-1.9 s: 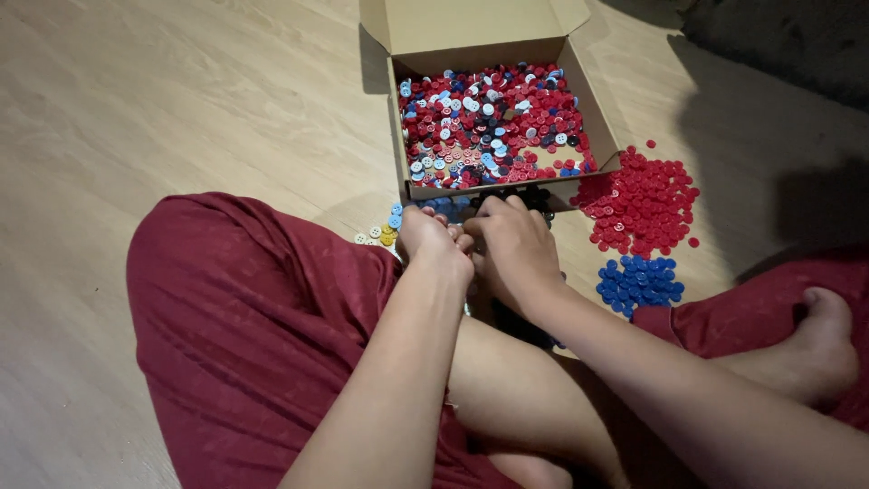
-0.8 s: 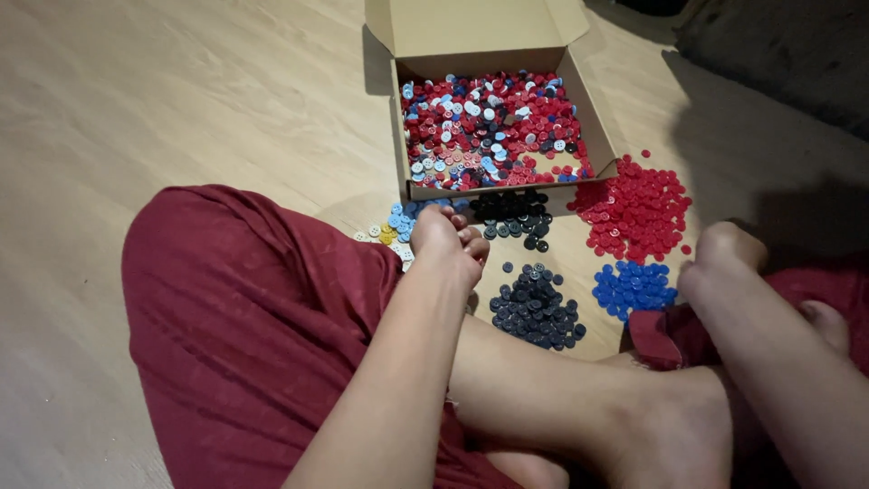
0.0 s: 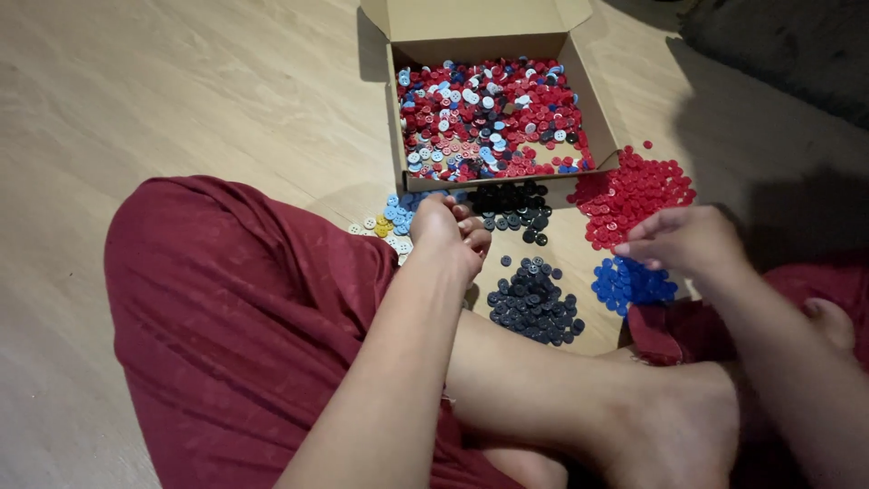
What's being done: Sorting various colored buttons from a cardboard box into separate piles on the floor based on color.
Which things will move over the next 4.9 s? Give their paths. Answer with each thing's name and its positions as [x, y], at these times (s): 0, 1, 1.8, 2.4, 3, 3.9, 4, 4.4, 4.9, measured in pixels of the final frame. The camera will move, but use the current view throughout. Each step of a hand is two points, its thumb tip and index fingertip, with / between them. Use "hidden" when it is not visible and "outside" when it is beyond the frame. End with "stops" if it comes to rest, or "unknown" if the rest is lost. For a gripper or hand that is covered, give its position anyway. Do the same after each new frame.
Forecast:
black button: hidden hidden hidden hidden hidden [567, 197] [567, 198] [562, 201] [548, 212]
right hand: [617, 249]/[634, 240] [593, 220]/[591, 210] [624, 171]/[583, 182] [609, 179]/[587, 182] [580, 197]/[561, 208] [574, 210]/[563, 209] [577, 212]/[564, 206] [575, 222]/[561, 209] [562, 217]/[548, 218]

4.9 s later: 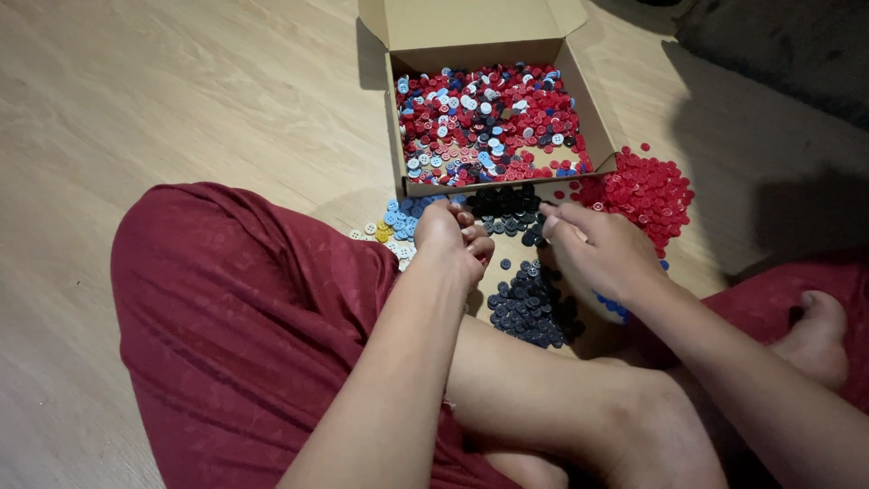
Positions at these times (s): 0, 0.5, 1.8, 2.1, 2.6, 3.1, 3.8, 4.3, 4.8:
handful of mixed buttons: hidden hidden [552, 201] [544, 206] [552, 213] [545, 224] [507, 243] [512, 257] [509, 256]
blue button: hidden hidden [564, 187] [558, 190] [566, 201] [573, 225] [622, 268] hidden hidden
left hand: [446, 208]/[457, 209] [446, 209]/[457, 210] [508, 156]/[544, 143] [503, 157]/[545, 130] [515, 159]/[561, 138] [502, 173]/[545, 155] [493, 216]/[510, 210] [506, 230]/[506, 233] [505, 230]/[507, 231]
right hand: [557, 219]/[543, 220] [570, 213]/[568, 216] [611, 186]/[572, 170] [612, 196]/[577, 171] [599, 208]/[572, 189] [590, 210]/[569, 198] [623, 270]/[631, 272] [655, 216]/[641, 211] [658, 189]/[655, 172]

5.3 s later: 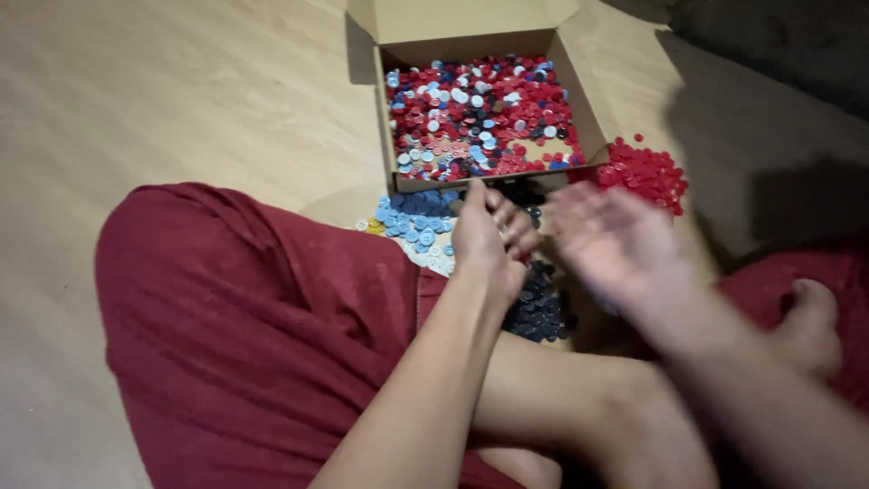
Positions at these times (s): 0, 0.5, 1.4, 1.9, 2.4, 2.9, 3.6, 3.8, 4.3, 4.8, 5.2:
handful of mixed buttons: [502, 234] [532, 224] [592, 203] [563, 222] [543, 234] stops
red button: hidden hidden hidden [604, 187] [576, 177] hidden hidden hidden hidden hidden hidden
left hand: [482, 181]/[495, 205] [570, 154]/[607, 147] [541, 161]/[601, 143] [545, 182]/[579, 163] [520, 202]/[563, 183] [520, 204]/[561, 190] [537, 207]/[553, 185] [536, 214]/[546, 189] [539, 224]/[555, 195] stops
right hand: [602, 196]/[583, 186] [575, 197]/[552, 187] [630, 118]/[606, 170] [680, 126]/[612, 137] [589, 182]/[581, 165] [585, 210]/[583, 202] [566, 195]/[564, 178] [552, 218]/[551, 197] [555, 217]/[554, 204] [552, 232]/[546, 216] [558, 210]/[560, 196]

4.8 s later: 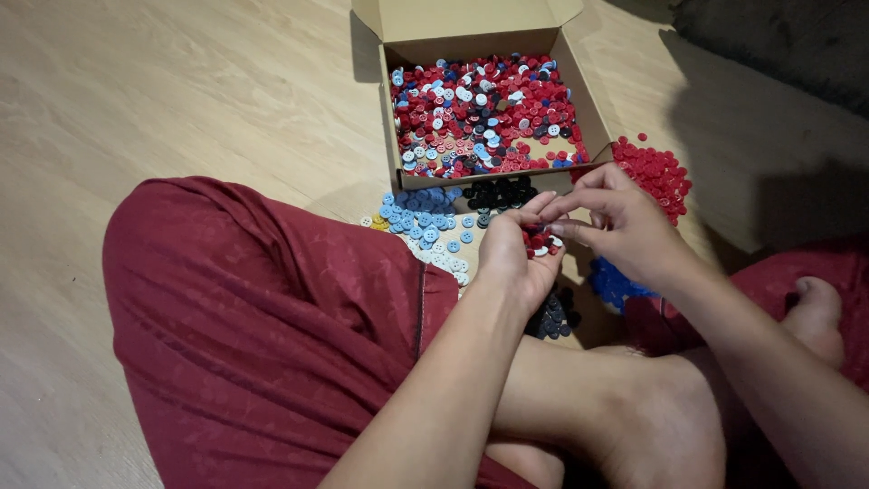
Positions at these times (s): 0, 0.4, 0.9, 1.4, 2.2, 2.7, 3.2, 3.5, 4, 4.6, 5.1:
handful of mixed buttons: [542, 242] [544, 237] hidden hidden hidden hidden [520, 223] [523, 226] [521, 217] [475, 214] [486, 214]
small bunch of red and white buttons: hidden hidden hidden hidden hidden [595, 229] [616, 217] [611, 216] [686, 184] [664, 191] [648, 196]
white button: [551, 211] [556, 207] [438, 247] hidden hidden hidden hidden hidden hidden hidden hidden
left hand: [540, 222]/[554, 195] [543, 221]/[558, 193] [552, 213]/[561, 201] [543, 216]/[554, 197] [571, 191]/[574, 150] [559, 177]/[579, 151] [511, 195]/[543, 170] [528, 206]/[535, 173] [521, 193]/[531, 175] [473, 179]/[529, 178] [504, 187]/[489, 202]
right hand: [553, 228]/[548, 212] [560, 206]/[562, 192] [446, 239]/[438, 236] [516, 180]/[502, 168] [599, 194]/[576, 190] [586, 209]/[579, 209] [636, 197]/[609, 179] [612, 178]/[588, 160] [691, 132]/[683, 156] [657, 150]/[641, 164] [666, 153]/[650, 171]

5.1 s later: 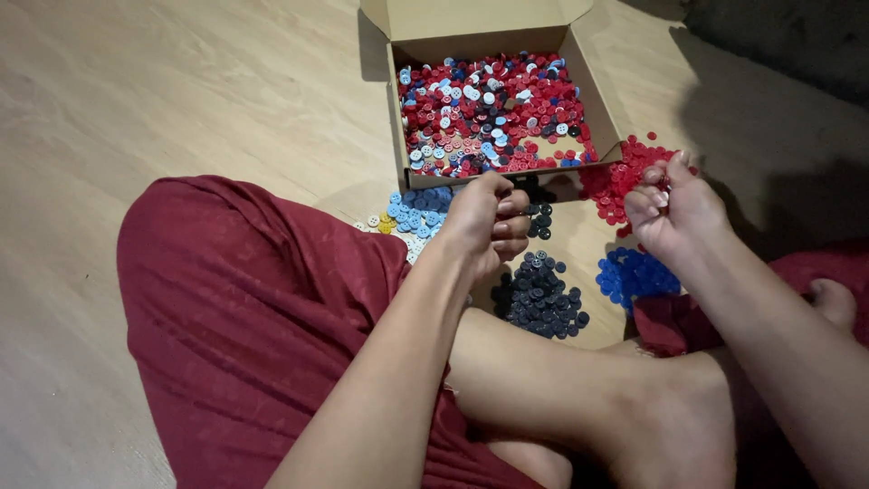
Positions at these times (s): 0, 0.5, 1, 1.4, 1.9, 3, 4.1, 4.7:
small bunch of red and white buttons: [660, 196] [661, 194] [660, 192] [665, 193] hidden [674, 209] stops
white button: hidden hidden [652, 189] [661, 189] [684, 168] hidden hidden hidden
left hand: [514, 187]/[499, 201] [509, 191]/[497, 206] [492, 193]/[497, 185] [477, 198]/[488, 191] [447, 177]/[484, 195] [451, 199]/[465, 201] [443, 181]/[462, 209] [487, 180]/[484, 217]
right hand: [678, 152]/[662, 170] [680, 172]/[656, 159] [657, 166]/[646, 153] [667, 160]/[662, 154] [663, 161]/[660, 165] [682, 172]/[665, 170] [673, 166]/[665, 158] [673, 167]/[665, 160]

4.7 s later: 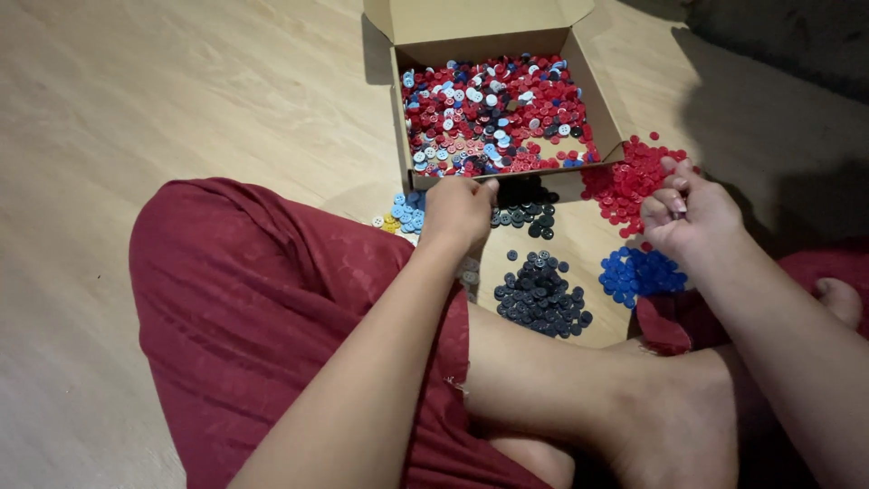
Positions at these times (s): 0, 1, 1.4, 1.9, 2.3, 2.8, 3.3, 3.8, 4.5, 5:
small bunch of red and white buttons: [678, 206] [675, 209] [672, 211] [667, 216] [662, 220] [656, 224] hidden hidden hidden hidden
white button: hidden hidden hidden [686, 175] [716, 195] [688, 175] [657, 154] [606, 155] [464, 247] [467, 248]
left hand: [491, 180]/[489, 217] [483, 172]/[499, 186] [492, 183]/[485, 194] [606, 184]/[598, 192] [657, 154]/[649, 169] [550, 173]/[558, 172] [516, 165]/[515, 163] [505, 162]/[510, 157] [457, 241]/[423, 215] [441, 243]/[423, 231]
right hand: [678, 166]/[670, 159] [687, 162]/[671, 166] [679, 165]/[669, 169] [674, 155]/[666, 178] [711, 173]/[686, 185] [692, 185]/[672, 189] [662, 152]/[656, 181] [621, 152]/[604, 160] [471, 247]/[468, 248] [473, 247]/[468, 247]

